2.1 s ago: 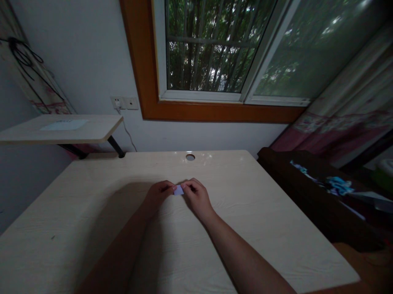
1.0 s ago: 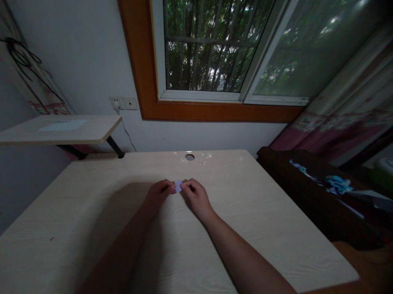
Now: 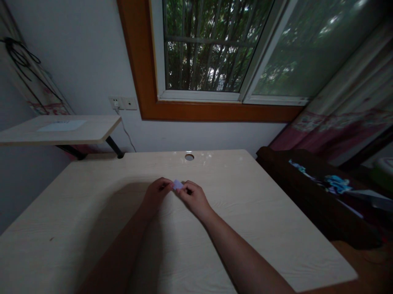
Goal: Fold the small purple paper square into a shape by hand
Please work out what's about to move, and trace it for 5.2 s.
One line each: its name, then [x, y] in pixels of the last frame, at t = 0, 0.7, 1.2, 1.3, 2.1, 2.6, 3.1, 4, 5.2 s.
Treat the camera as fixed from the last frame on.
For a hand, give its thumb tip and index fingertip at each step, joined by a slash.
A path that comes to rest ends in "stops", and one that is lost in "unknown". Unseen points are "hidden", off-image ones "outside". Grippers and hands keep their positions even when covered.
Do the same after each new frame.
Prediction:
left hand: [173, 185]/[173, 187] [172, 184]/[170, 177] [173, 185]/[173, 183] [174, 186]/[173, 180] [173, 185]/[174, 183] [174, 186]/[173, 181] [175, 188]/[174, 181] [174, 186]/[172, 179] [177, 190]/[176, 193]
right hand: [178, 190]/[180, 195] [179, 188]/[178, 189] [180, 187]/[179, 187] [181, 187]/[180, 184] [181, 187]/[177, 184] [180, 188]/[179, 188] stops

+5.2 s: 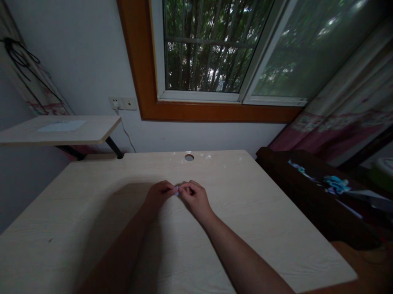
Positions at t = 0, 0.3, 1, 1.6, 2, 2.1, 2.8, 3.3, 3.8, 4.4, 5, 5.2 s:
small folded purple paper: [177, 192] [171, 184] [177, 186] [176, 184] [178, 188] [177, 188] [178, 189] [178, 190] [178, 188] [177, 188] [177, 184] [177, 184]
left hand: [177, 190]/[176, 194] [170, 184]/[169, 188] [173, 185]/[173, 185] [173, 186]/[173, 187] [175, 188]/[175, 180] [174, 187]/[175, 181] [175, 190]/[177, 186] [174, 190]/[176, 187] [175, 190]/[176, 183] [173, 186]/[172, 190] stops
right hand: [180, 189]/[179, 191] [183, 187]/[181, 189] [182, 186]/[181, 187] [179, 189]/[179, 191] [182, 186]/[180, 188] [181, 187]/[180, 190] [183, 188]/[182, 191] [182, 188]/[182, 192] [180, 188]/[181, 191] [182, 187]/[181, 190] [191, 182]/[189, 179] [183, 186]/[180, 187]

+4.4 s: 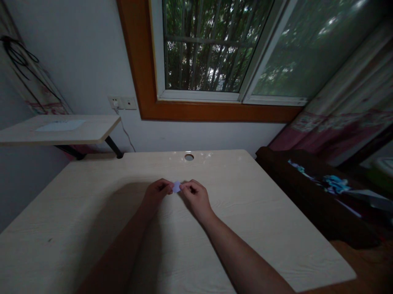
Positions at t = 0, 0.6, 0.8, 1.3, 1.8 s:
left hand: [173, 185]/[172, 189] [172, 184]/[172, 189] [172, 184]/[171, 189] [178, 193]/[176, 195] [175, 188]/[174, 190]
right hand: [182, 187]/[181, 189] [191, 182]/[189, 178] [183, 185]/[180, 187] [185, 186]/[182, 188] [181, 189]/[178, 191]

